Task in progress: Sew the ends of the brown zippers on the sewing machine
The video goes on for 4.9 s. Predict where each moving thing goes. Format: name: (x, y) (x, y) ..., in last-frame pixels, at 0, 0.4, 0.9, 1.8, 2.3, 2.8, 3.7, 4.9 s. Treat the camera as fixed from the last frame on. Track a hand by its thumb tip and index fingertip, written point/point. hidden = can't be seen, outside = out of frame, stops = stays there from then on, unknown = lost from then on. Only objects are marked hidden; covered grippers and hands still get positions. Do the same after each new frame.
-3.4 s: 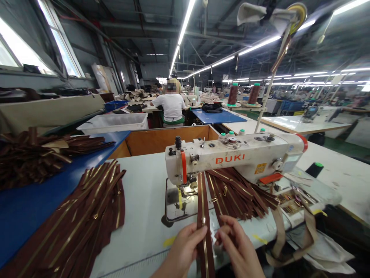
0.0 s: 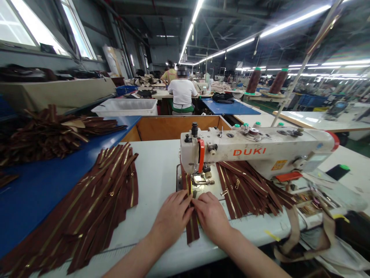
brown zipper with gold teeth: (190, 202) (190, 202) (191, 191) (191, 192) (194, 189) stops
left hand: (190, 207)/(194, 197) (190, 209)/(193, 197) (192, 196)/(193, 187) (194, 196)/(195, 188) stops
right hand: (196, 206)/(191, 207) (195, 209)/(191, 205) (200, 176)/(198, 177) unknown

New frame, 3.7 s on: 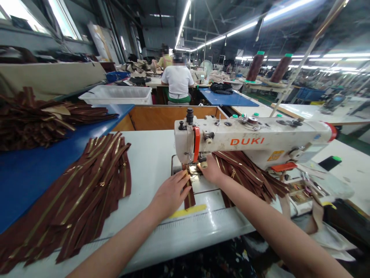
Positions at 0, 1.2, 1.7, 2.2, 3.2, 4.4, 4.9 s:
left hand: (189, 186)/(191, 177) (190, 186)/(191, 177) (191, 186)/(191, 178) (191, 186)/(191, 178) (190, 202)/(192, 191) (186, 217)/(196, 210) (189, 212)/(196, 204)

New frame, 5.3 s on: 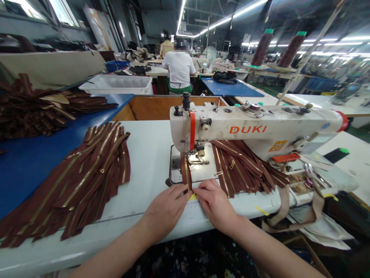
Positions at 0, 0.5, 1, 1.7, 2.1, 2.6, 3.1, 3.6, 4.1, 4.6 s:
brown zipper with gold teeth: (186, 170) (185, 170) (186, 169) (186, 170) (186, 169) (186, 168) (185, 161) (184, 159) (184, 159) (183, 155)
left hand: (186, 200)/(193, 194) (182, 203)/(192, 198) (186, 199)/(194, 193) (186, 201)/(193, 196) (185, 202)/(193, 195) (186, 199)/(192, 194) (186, 183)/(191, 178) (186, 178)/(190, 173) (185, 179)/(187, 171) (182, 168)/(186, 164)
right hand: (197, 195)/(191, 198) (195, 197)/(191, 196) (197, 202)/(193, 197) (190, 175)/(188, 175) (189, 176)/(189, 176) (189, 176)/(190, 176) (189, 169)/(190, 172) (191, 172)/(189, 172) (191, 173)/(189, 173) (190, 169)/(188, 170)

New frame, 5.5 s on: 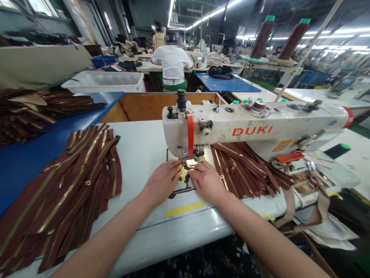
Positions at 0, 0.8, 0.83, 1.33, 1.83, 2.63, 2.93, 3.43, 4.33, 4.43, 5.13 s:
brown zipper with gold teeth: (180, 158) (169, 170) (169, 167) (173, 187) (149, 215) (110, 222) (105, 223) (106, 223) (108, 225) (109, 224) (170, 233)
left hand: (180, 172)/(184, 166) (164, 196)/(178, 187) (165, 192)/(179, 184) (187, 194)/(188, 196) (104, 242)/(124, 221) (174, 191)/(185, 184) (176, 186)/(183, 186) (178, 186)/(183, 186) (175, 185)/(184, 184) (175, 187)/(184, 183) (181, 185)/(185, 192)
right hand: (191, 175)/(190, 178) (190, 181)/(186, 182) (190, 183)/(186, 185) (203, 198)/(198, 189) (192, 188)/(195, 189) (176, 174)/(179, 179) (188, 174)/(180, 174) (190, 179)/(186, 182) (189, 176)/(189, 178) stops

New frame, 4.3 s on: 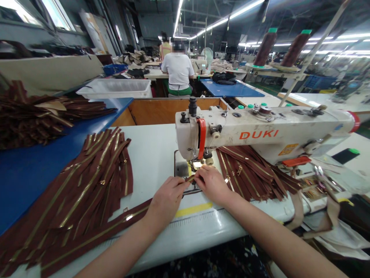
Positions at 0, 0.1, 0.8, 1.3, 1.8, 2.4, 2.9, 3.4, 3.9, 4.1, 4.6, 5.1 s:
brown zipper with gold teeth: (123, 222) (123, 220) (178, 233) (187, 230) (191, 222) (196, 221) stops
left hand: (183, 186)/(191, 185) (183, 187)/(192, 184) (189, 186)/(193, 193) (188, 194)/(196, 189) (188, 193)/(196, 187) (190, 190)/(195, 186) (189, 190)/(196, 182) (191, 183)/(197, 176) (191, 181)/(196, 175) (190, 183)/(196, 176) stops
right hand: (196, 177)/(196, 180) (196, 177)/(196, 179) (195, 177)/(195, 179) (195, 176)/(194, 177) (200, 177)/(197, 178) (199, 192)/(196, 192) (199, 195)/(198, 194) (198, 187)/(198, 187) (197, 184)/(198, 185) stops

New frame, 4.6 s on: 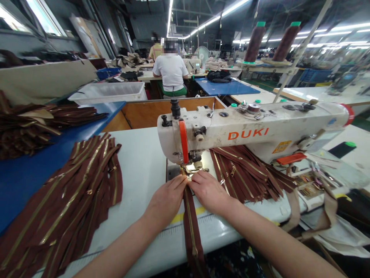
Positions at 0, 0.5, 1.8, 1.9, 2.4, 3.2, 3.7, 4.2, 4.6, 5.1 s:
left hand: (182, 188)/(190, 181) (183, 189)/(190, 180) (196, 229)/(202, 222) (196, 231)/(202, 223) (195, 232)/(203, 229) (189, 209)/(195, 209) (188, 209)/(196, 204) stops
right hand: (190, 189)/(191, 189) (191, 186)/(190, 187) (198, 209)/(192, 211) (198, 210)/(192, 212) (196, 215)/(193, 211) (197, 216)/(194, 213) (198, 215)/(193, 212) (198, 215)/(195, 213) stops

